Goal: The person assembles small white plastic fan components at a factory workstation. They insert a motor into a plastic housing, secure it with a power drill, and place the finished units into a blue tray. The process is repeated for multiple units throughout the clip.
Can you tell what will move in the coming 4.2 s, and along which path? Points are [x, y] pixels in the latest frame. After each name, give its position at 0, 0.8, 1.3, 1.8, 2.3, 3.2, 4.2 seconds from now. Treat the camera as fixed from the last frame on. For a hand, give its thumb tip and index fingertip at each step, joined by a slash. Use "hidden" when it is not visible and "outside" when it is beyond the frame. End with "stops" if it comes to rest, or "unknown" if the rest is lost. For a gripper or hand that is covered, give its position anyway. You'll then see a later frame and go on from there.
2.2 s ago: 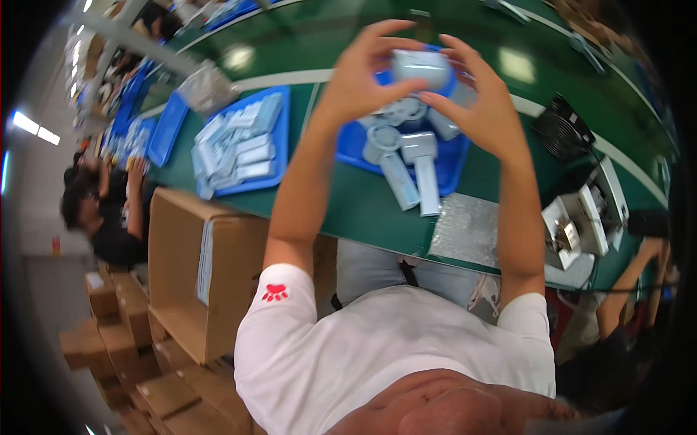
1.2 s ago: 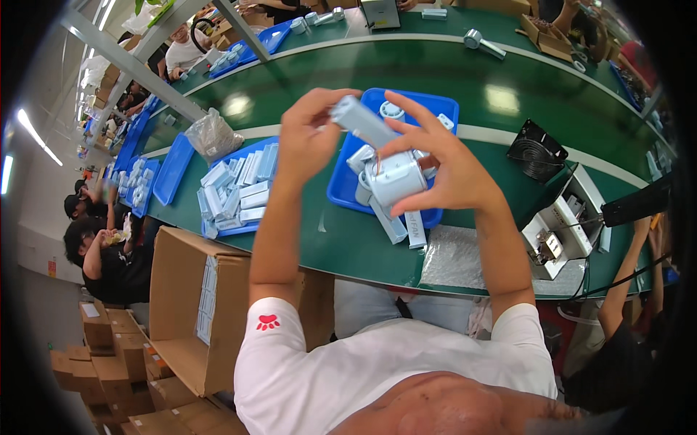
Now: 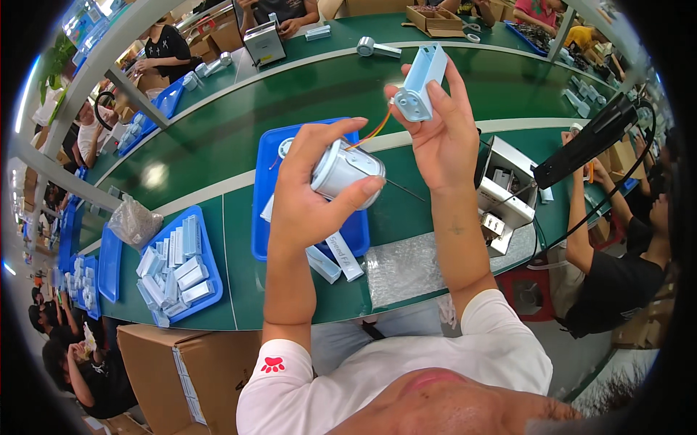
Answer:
pale blue round fan head: [348, 174] [326, 148] [331, 150] [333, 155] [327, 154] hidden [305, 174]
pale blue fan handle housing: [420, 83] [394, 117] [393, 122] [384, 133] [370, 146] [303, 166] [319, 168]
pale blue round fan head: [289, 149] hidden hidden hidden hidden [291, 147] [231, 333]
left hand: [380, 187]/[359, 126] [369, 184]/[329, 106] [369, 187]/[337, 107] [365, 186]/[344, 109] [357, 160]/[336, 114] [301, 158]/[287, 137] [211, 343]/[213, 320]
right hand: [434, 86]/[440, 54] [368, 143]/[435, 68] [361, 148]/[431, 77] [351, 159]/[425, 97] [338, 171]/[409, 114] [308, 172]/[298, 156] [215, 286]/[209, 281]

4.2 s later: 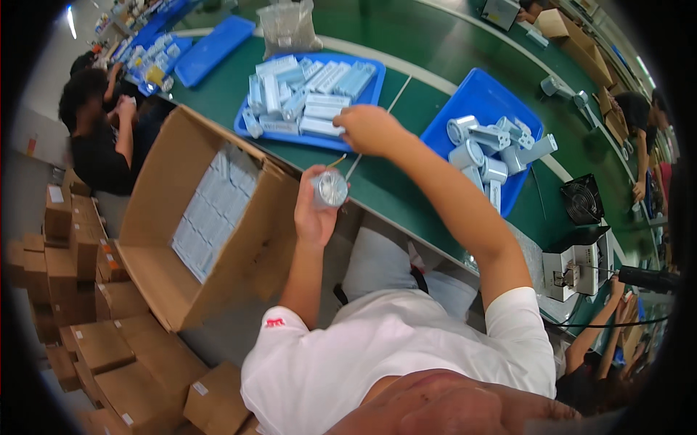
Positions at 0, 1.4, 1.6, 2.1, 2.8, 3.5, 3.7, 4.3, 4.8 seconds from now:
pale blue round fan head: [329, 189] [571, 176] [573, 171] [569, 154] [569, 123] [565, 127] [566, 125] [566, 129] [518, 133]
pale blue fan handle housing: [322, 127] [605, 163] [604, 163] [616, 177] [612, 175] [603, 175] [603, 172] [604, 174] [540, 141]
left hand: [303, 184]/[320, 165] [579, 150]/[591, 147] [588, 161]/[592, 154] [578, 191]/[586, 119] [578, 170]/[585, 107] [578, 154]/[599, 118] [577, 151]/[597, 115] [576, 154]/[596, 114] [502, 89]/[494, 66]
right hand: [345, 137]/[341, 129] [622, 176]/[621, 144] [621, 177]/[620, 144] [615, 187]/[633, 161] [598, 180]/[623, 167] [587, 171]/[613, 164] [588, 168]/[613, 163] [588, 166]/[615, 165] [529, 151]/[538, 134]

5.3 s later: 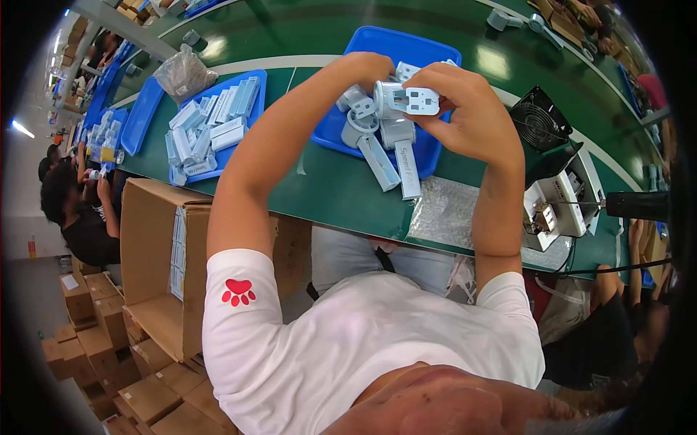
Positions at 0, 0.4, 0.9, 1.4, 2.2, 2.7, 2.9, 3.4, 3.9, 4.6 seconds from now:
pale blue round fan head: [388, 100] [379, 101] [387, 117] [396, 133] stops
pale blue fan handle housing: [416, 101] [397, 98] [396, 108] [395, 118] stops
pale blue round fan head: hidden [342, 42] [388, 101] [452, 76] [435, 66] [415, 19] [418, 43] [457, 115] [441, 92] [424, 59]
pale blue fan handle housing: hidden hidden hidden hidden [481, 26] [548, 38] [557, 45] [522, 34] [519, 33] [500, 45]
left hand: [381, 101]/[385, 83] [348, 62]/[339, 28] [396, 139]/[382, 73] [248, 105]/[240, 102] [449, 67]/outside [432, 39]/outside [438, 42]/[422, 7] [476, 130]/[482, 94] [459, 96]/[462, 68] [464, 99]/[454, 31]
right hand: [415, 114]/[407, 90] [400, 105]/[392, 90] [391, 124]/[380, 58] [413, 109]/[439, 47] [427, 90]/[447, 36] [491, 54]/[522, 11] [566, 57]/[580, 23] [540, 43]/[539, 15] [533, 43]/[541, 12] [461, 75]/[492, 28]

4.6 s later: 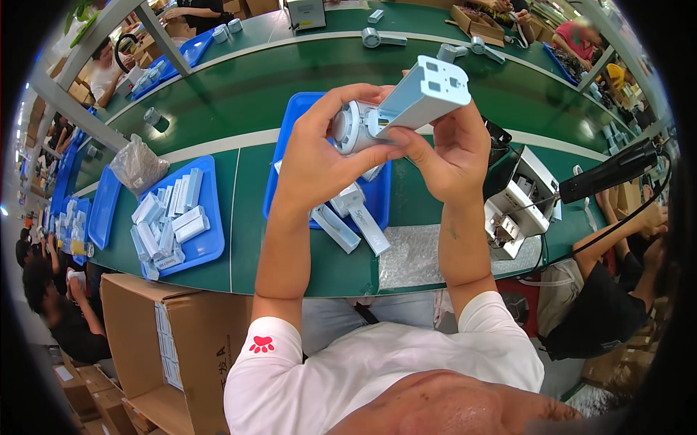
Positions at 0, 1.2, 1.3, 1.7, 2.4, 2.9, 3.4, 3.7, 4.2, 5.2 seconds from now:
pale blue round fan head: [355, 128] [394, 207] [404, 234] [416, 248] [418, 255] stops
pale blue fan handle housing: [421, 97] [448, 188] [456, 219] [446, 229] [449, 235] [458, 242] stops
black electric screwdriver: [608, 172] [608, 172] [608, 172] [608, 172] [553, 225] [548, 224] [552, 221] [554, 219] [536, 209] [522, 212]
left hand: [400, 156]/[378, 92] [420, 224]/[414, 166] [426, 246]/[423, 200] [431, 250]/[426, 233] [435, 254]/[432, 238] [437, 258]/[437, 241] [440, 254]/[436, 238] [441, 253]/[438, 238] [439, 256]/[437, 240] [438, 257]/[436, 241]
right hand: [391, 137]/[412, 82] [422, 222]/[432, 178] [433, 246]/[440, 207] [572, 207]/[600, 200] [613, 183]/[613, 156] [621, 218]/[593, 186] unknown

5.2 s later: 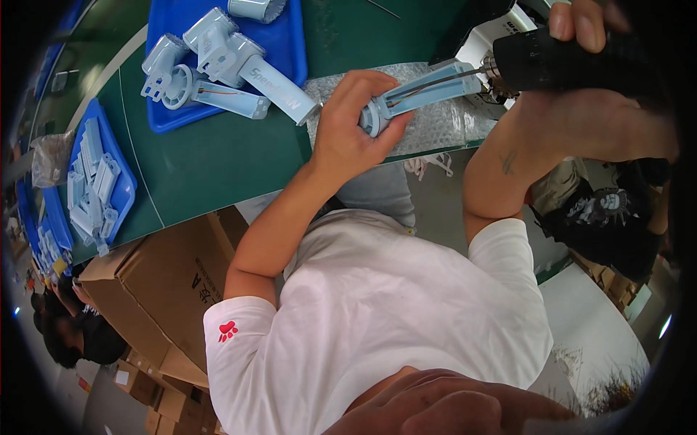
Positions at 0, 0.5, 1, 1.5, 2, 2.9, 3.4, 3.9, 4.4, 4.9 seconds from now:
pale blue round fan head: [374, 116] [367, 108] [366, 111] [376, 113] [377, 114] [389, 106] [369, 110] [370, 112] [380, 116] [379, 115]
pale blue fan handle housing: [430, 87] [415, 72] [417, 74] [431, 82] [432, 82] [438, 77] [413, 77] [420, 79] [435, 85] [432, 83]
black electric screwdriver: [572, 60] [609, 87] [639, 118] [590, 72] [585, 72] [583, 73] [642, 109] [631, 123] [585, 67] [583, 75]

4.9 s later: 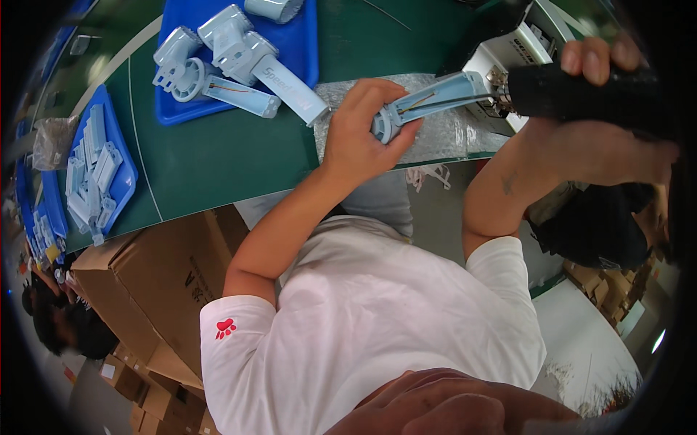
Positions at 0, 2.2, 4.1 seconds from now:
black electric screwdriver: [583, 92] [633, 142] [620, 115]

